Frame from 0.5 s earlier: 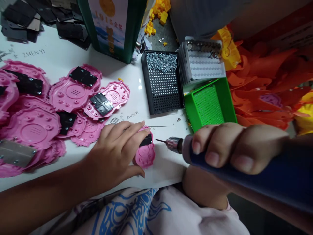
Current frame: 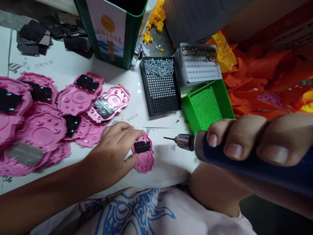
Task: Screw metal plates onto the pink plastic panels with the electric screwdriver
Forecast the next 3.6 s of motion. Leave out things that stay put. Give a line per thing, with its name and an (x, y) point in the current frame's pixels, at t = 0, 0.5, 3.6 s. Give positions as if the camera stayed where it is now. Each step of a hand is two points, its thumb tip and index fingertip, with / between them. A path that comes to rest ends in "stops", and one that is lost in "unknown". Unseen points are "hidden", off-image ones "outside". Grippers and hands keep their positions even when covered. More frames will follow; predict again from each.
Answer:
blue electric screwdriver: (248, 120) (270, 68) (231, 181)
left hand: (132, 146)/(143, 134) (130, 147)/(140, 138) (138, 151)/(141, 154)

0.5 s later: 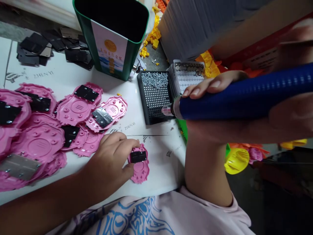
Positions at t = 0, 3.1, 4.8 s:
blue electric screwdriver: (242, 98) (219, 188) hidden
left hand: (127, 155)/(138, 146) (136, 159)/(138, 162) (148, 171)/(140, 143)

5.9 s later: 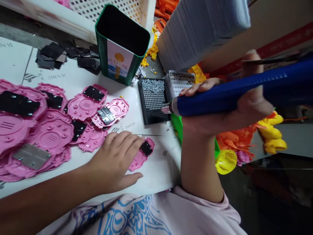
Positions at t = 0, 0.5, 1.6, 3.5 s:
blue electric screwdriver: (237, 93) (226, 90) (230, 90) (210, 156)
right hand: (253, 87)/(249, 56) (226, 85)/(228, 61) (231, 82)/(233, 56) (251, 178)/(234, 129)

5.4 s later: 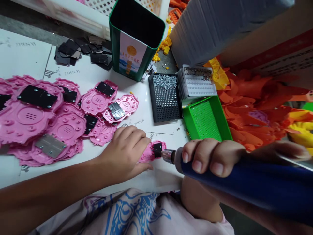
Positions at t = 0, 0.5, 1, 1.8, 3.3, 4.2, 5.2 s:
blue electric screwdriver: (242, 178) (239, 166) (269, 162) hidden outside outside outside
pink plastic panel with black plate: (152, 151) (153, 152) (153, 151) (151, 149) (119, 95) stops
pink plastic panel: hidden hidden hidden hidden hidden outside (178, 117)
left hand: (153, 161)/(149, 143) (148, 159)/(149, 141) (149, 155)/(149, 142) (147, 156)/(147, 141) (99, 72)/(77, 60) outside (160, 129)/(182, 106)
right hand: (291, 206)/(271, 154) (310, 218)/(252, 132) unknown

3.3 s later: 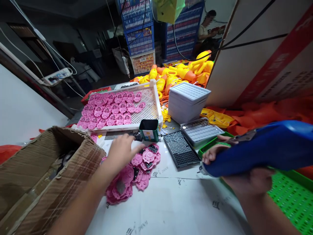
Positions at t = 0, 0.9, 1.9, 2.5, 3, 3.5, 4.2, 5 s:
blue electric screwdriver: (262, 150) (266, 149) (275, 145) (271, 144) (273, 145) (280, 139) (310, 145) (297, 145)
pink plastic panel: (140, 106) (142, 104) (176, 157) (181, 197) (179, 195) (179, 195) (179, 195) (183, 197)
left hand: (141, 145)/(134, 142) (144, 110)/(142, 106) (171, 166)/(180, 151) (175, 204)/(179, 186) (130, 138)/(124, 137) unknown
right hand: (274, 171)/(220, 142) (277, 177)/(218, 138) (281, 168)/(224, 136) (281, 166)/(233, 143) (279, 166)/(231, 139) (285, 169)/(239, 139) (301, 176)/(237, 150) (295, 174)/(234, 140)

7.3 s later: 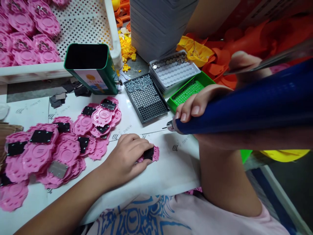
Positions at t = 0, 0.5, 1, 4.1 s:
blue electric screwdriver: (245, 104) (246, 60) hidden hidden

